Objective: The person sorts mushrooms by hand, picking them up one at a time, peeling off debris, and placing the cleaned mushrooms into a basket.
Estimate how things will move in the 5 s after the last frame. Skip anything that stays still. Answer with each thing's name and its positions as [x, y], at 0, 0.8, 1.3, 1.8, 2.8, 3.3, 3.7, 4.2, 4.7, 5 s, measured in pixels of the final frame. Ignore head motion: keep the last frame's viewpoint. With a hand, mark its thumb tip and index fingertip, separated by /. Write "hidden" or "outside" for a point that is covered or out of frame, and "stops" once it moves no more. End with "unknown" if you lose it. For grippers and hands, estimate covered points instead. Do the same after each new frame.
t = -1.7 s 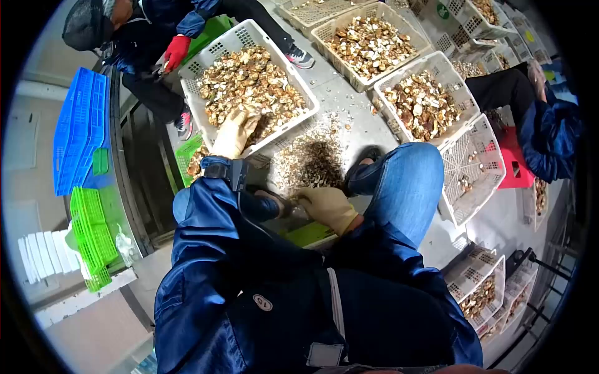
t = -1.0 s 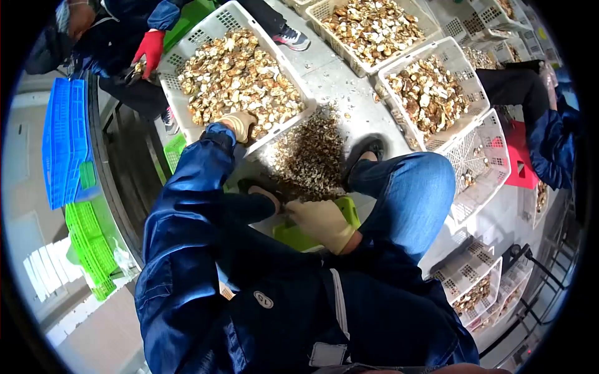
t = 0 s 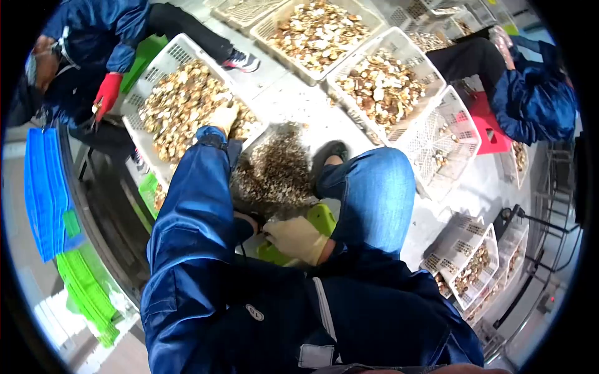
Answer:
handful of brown and white mushrooms: hidden [216, 173] [265, 236] [266, 230] [259, 236] [272, 230] [279, 118] [265, 225] stops
left hand: [237, 106]/[232, 103] [197, 172]/[208, 154] [257, 231]/[263, 208] [269, 236]/[271, 219] [251, 240]/[262, 225] [268, 230]/[273, 221] [286, 107]/[285, 89] [256, 230]/[254, 209] [274, 227]/[269, 207] [273, 232]/[270, 213]
right hand: [269, 237]/[269, 231] [268, 225]/[266, 217] [276, 229]/[274, 219] [279, 228]/[284, 224] [269, 223]/[269, 216] [283, 220]/[283, 213] [278, 213]/[280, 208] [278, 219]/[277, 210] [277, 222]/[279, 213] [281, 223]/[281, 216]

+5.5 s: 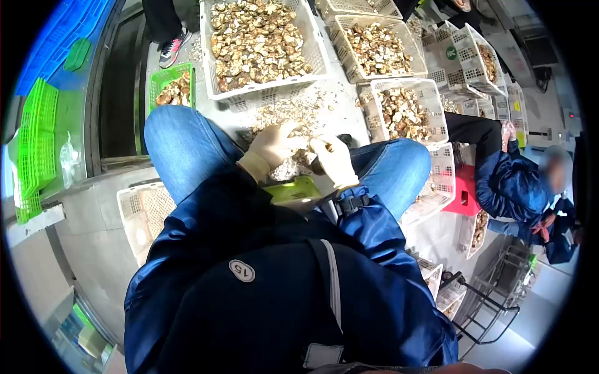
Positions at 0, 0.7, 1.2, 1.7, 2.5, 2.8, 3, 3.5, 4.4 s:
left hand: [295, 144]/[297, 130] [290, 140]/[298, 132] [298, 144]/[295, 125] [300, 143]/[296, 137] [300, 135]/[302, 135] [300, 132]/[302, 133] [300, 130]/[302, 136] [296, 141]/[295, 135] [291, 124]/[292, 139]

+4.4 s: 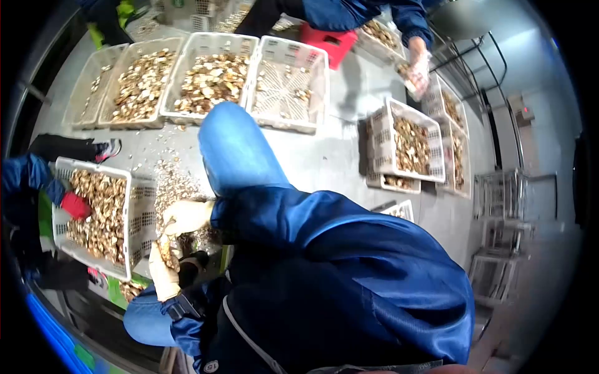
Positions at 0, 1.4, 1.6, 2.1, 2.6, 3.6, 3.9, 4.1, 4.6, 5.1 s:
handful of brown and white mushrooms: [168, 248] [161, 238] [153, 242] [109, 151] hidden hidden hidden hidden hidden hidden
small paring knife: hidden [165, 226] [163, 227] [161, 222] [169, 242] [163, 254] [163, 257] [163, 257] [160, 257] [158, 258]
left hand: [150, 242]/[165, 244] [158, 239]/[156, 231] [148, 242]/[153, 235] [96, 143]/[97, 136] [100, 257]/[99, 251] [114, 228]/[109, 220] [117, 228]/[112, 214] [125, 236]/[128, 218] [105, 229]/[104, 221] [116, 212]/[114, 211]
right hand: [168, 233]/[170, 227] [167, 231]/[169, 229] [164, 228]/[167, 228] [163, 223]/[168, 221] [172, 244]/[179, 237] [167, 254]/[169, 249] stops

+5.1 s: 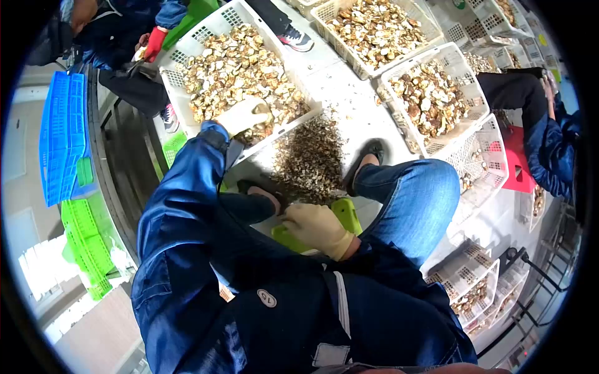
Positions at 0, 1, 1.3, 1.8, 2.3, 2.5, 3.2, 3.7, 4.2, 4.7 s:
handful of brown and white mushrooms: [262, 110] [291, 206] [292, 204] [292, 207] [293, 209] [292, 211] [293, 204] [292, 208] [291, 199] [293, 207]
small paring knife: [279, 216] [303, 209] [306, 209] [307, 211] [307, 211] [305, 212] [304, 208] [304, 206] [312, 206] hidden
left hand: [267, 116]/[264, 111] [279, 195]/[288, 187] [292, 206]/[291, 190] [291, 206]/[289, 189] [292, 210]/[291, 196] [292, 213]/[291, 198] [291, 205]/[288, 192] [295, 208]/[291, 194] [282, 202]/[283, 185] [285, 200]/[288, 186]
right hand: [286, 223]/[292, 219] [309, 214]/[310, 201] [309, 212]/[310, 205] [315, 214]/[316, 215] [312, 215]/[313, 215] [309, 216]/[310, 210] [304, 216]/[304, 207] [307, 212]/[308, 210] [317, 211]/[316, 208] [306, 215]/[306, 209]

